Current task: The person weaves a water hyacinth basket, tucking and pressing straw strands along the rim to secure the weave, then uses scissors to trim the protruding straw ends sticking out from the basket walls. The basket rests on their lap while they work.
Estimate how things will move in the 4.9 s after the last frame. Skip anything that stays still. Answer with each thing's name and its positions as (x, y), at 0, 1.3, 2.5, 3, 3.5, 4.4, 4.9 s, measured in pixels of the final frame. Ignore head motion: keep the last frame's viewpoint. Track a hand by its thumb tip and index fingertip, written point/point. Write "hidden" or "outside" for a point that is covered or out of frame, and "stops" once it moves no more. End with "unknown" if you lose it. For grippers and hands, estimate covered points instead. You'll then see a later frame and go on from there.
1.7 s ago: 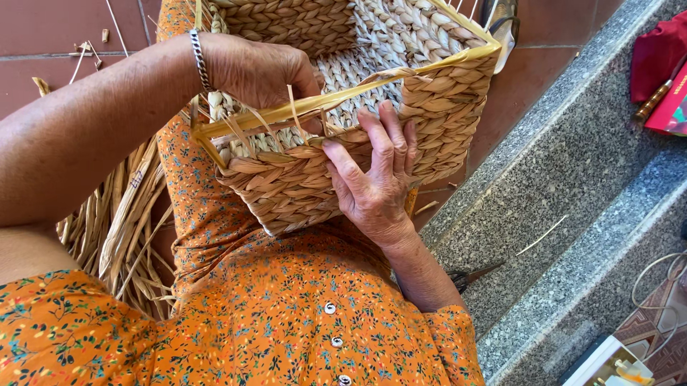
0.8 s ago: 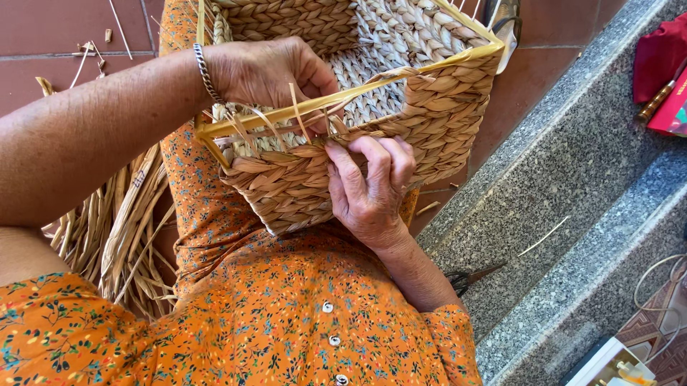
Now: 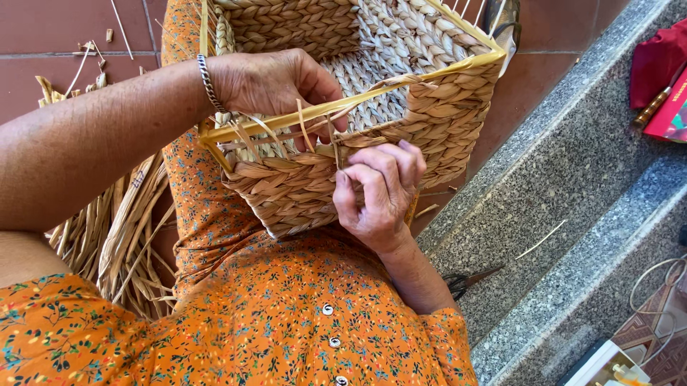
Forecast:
left hand: (332, 133)/(343, 132) (327, 89)/(345, 114) (317, 139)/(337, 134) (316, 139)/(333, 134) (327, 125)/(338, 125) (342, 90)/(355, 99) (330, 135)/(340, 118)
right hand: (339, 169)/(348, 170) (351, 110)/(362, 110) (347, 165)/(334, 150) (345, 166)/(333, 149) (339, 167)/(335, 149) (345, 159)/(350, 158) (356, 147)/(362, 150)

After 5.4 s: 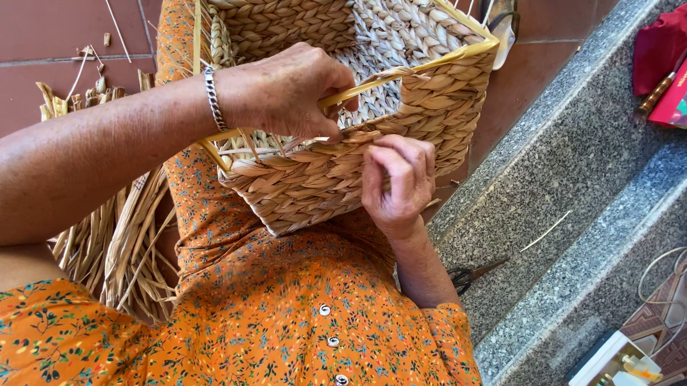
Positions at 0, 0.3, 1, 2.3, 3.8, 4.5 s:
woven water hyacinth basket: (346, 107) (346, 105) (342, 107) (332, 103) (356, 103) (341, 108)
left hand: (329, 131)/(340, 109) (336, 132)/(340, 117) (324, 135)/(338, 122) (132, 102)/(126, 75) (272, 161)/(197, 100) (277, 183)/(220, 120)
right hand: (366, 146)/(373, 146) (363, 154)/(352, 137) (371, 151)/(373, 135) (425, 153)/(461, 129) (478, 156)/(531, 120) (459, 47)/outside

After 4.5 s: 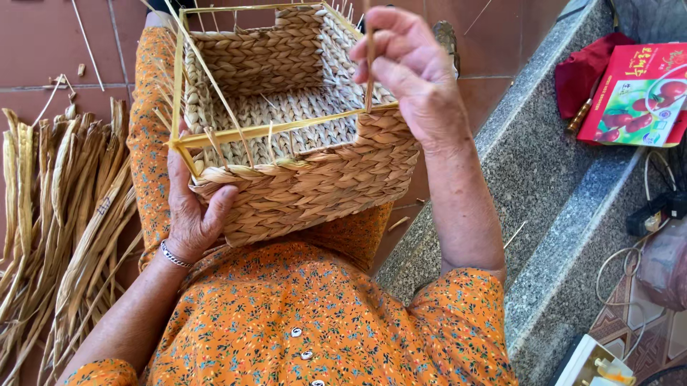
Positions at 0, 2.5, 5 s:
woven water hyacinth basket: (295, 123) (205, 74) hidden
right hand: (380, 68)/(376, 33) (294, 163)/(295, 146) (392, 152)/(382, 148)

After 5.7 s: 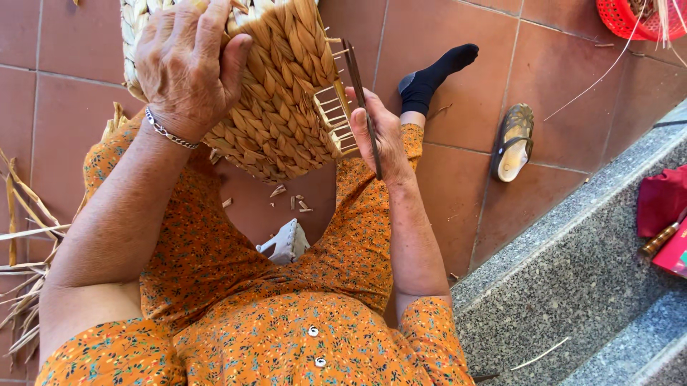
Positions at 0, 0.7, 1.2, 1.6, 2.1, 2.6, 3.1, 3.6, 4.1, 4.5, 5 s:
woven water hyacinth basket: (242, 75) (243, 77) (257, 101) (275, 126) (277, 128) (277, 137) (281, 146) (280, 153) (282, 149) (279, 154) (284, 146)
large dark iron scissors: (364, 110) (365, 120) (374, 186) (375, 207) (368, 193) (373, 194) (348, 238) (337, 232) (332, 228) (328, 231) (331, 222)
left hand: (236, 41)/(222, 2) (243, 52)/(226, 14) (298, 183)/(287, 150) (316, 204)/(307, 164) (316, 203)/(309, 164) (316, 206)/(309, 167) (312, 194)/(312, 182) (314, 197)/(308, 195) stops
right hand: (354, 111)/(352, 89) (356, 119)/(357, 100) (362, 189)/(370, 161) (355, 209)/(375, 189) (351, 191)/(369, 174) (363, 190)/(376, 175) (371, 227)/(330, 237) (354, 217)/(319, 233) (352, 219)/(315, 229) (344, 222)/(313, 234) (343, 217)/(315, 226)

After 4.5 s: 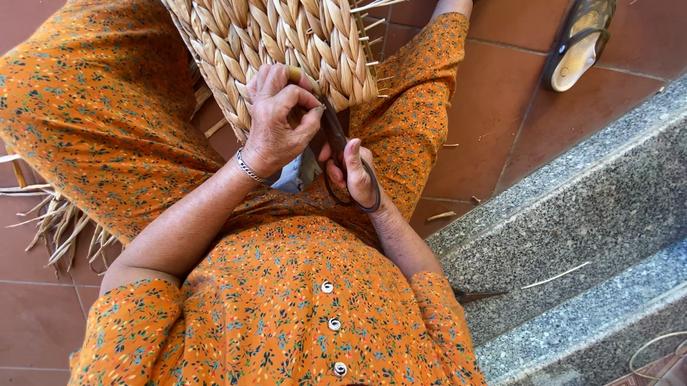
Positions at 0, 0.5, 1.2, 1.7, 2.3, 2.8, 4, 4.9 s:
woven water hyacinth basket: (274, 48) (279, 36) (266, 15) (264, 13) (269, 11) (266, 9) (266, 2) outside
large dark iron scissors: (340, 152) (345, 141) (404, 90) (391, 55) (398, 44) (388, 24) (383, 5) outside
left hand: (317, 109)/(310, 107) (316, 110)/(308, 106) (313, 129)/(323, 72) (311, 124)/(323, 74) stops
right hand: (359, 141)/(323, 156) (358, 135)/(325, 145) (382, 71)/(401, 40) (374, 47)/(384, 39) (378, 27)/(393, 6) (372, 9)/(379, 11) outside outside

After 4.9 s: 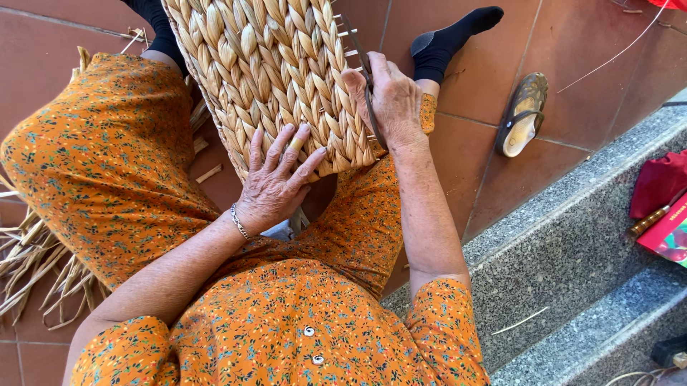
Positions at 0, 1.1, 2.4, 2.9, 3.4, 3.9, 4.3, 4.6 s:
woven water hyacinth basket: (274, 84) (260, 44) (262, 45) (259, 39) (257, 32) stops
large dark iron scissors: (367, 86) outside outside outside outside outside outside outside
right hand: (347, 73)/(370, 58) outside outside outside outside outside outside outside

